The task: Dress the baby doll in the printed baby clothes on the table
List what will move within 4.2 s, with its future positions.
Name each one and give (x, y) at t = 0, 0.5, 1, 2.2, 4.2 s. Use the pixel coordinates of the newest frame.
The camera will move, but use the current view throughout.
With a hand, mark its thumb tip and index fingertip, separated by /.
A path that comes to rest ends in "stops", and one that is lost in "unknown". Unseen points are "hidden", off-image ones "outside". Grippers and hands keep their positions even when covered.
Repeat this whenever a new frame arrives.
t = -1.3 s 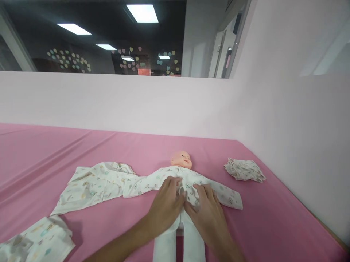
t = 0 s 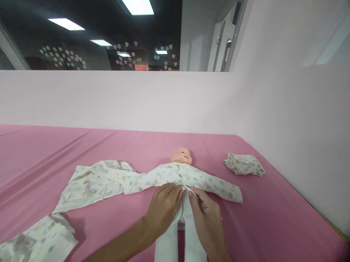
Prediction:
white printed baby shirt: (182, 180) (181, 181) (181, 181) (182, 187) (177, 227)
white printed baby pants: (244, 164) (244, 164) (244, 164) (244, 164) (221, 190)
left hand: (180, 191)/(183, 191) (177, 193)/(177, 203) (182, 186)/(180, 198) (164, 220)/(161, 231) (167, 133)/(172, 126)
right hand: (190, 190)/(186, 186) (188, 200)/(180, 191) (187, 202)/(181, 186) (196, 214)/(190, 218) (298, 139)/(286, 146)

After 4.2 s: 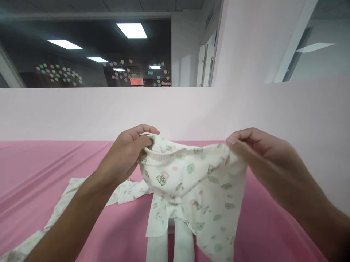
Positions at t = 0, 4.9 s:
white printed baby pants: (200, 186) (197, 224)
left hand: (152, 141)/(157, 135) (196, 240)/(203, 218)

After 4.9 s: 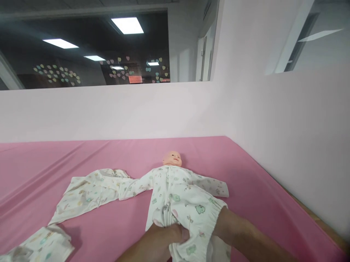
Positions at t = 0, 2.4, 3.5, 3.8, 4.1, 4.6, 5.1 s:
white printed baby pants: (194, 218) hidden outside outside outside outside outside
baby doll: (172, 182) (162, 225) outside (151, 258) (154, 249) (155, 243) (159, 245)

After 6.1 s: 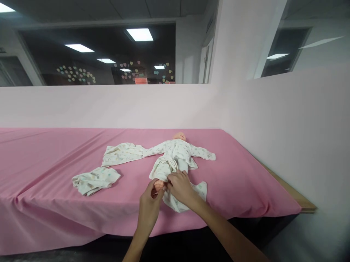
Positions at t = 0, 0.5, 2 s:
white printed baby pants: (172, 182) (170, 186) (188, 191)
left hand: (164, 186)/(162, 179) (158, 188)/(154, 182) (184, 166)/(183, 168)
right hand: (170, 180)/(170, 185) (178, 210)/(181, 196) (188, 174)/(187, 173)

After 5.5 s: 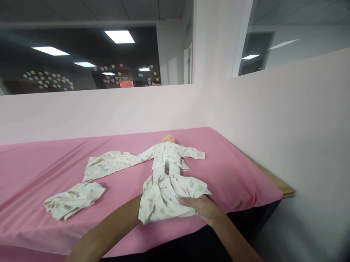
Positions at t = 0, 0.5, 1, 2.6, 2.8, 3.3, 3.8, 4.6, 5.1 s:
white printed baby pants: (172, 196) (172, 190) (171, 195) (169, 203) (174, 203) (174, 202) (168, 195) (171, 186) (171, 187)
right hand: (182, 199)/(177, 187) (190, 181)/(183, 176) (172, 188)/(169, 180) (187, 194)/(184, 191) (196, 191)/(192, 187) (189, 187)/(187, 185) (187, 188)/(181, 187) (182, 199)/(181, 189) (184, 194)/(179, 192)

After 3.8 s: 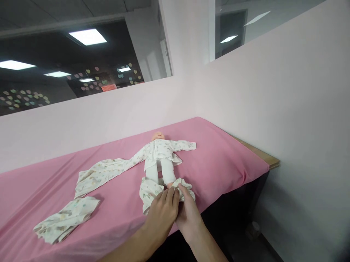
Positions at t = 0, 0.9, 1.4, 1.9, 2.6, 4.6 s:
white printed baby pants: (164, 191) (166, 182) stops
left hand: (168, 199)/(178, 191) (156, 186)/(164, 176) (161, 187)/(165, 176) (158, 185)/(157, 175) (154, 165)/(157, 163) (143, 163)/(147, 164)
right hand: (178, 181)/(173, 182) (172, 194)/(171, 184) (176, 187)/(171, 187) (169, 183)/(168, 176) (156, 172)/(154, 167) unknown

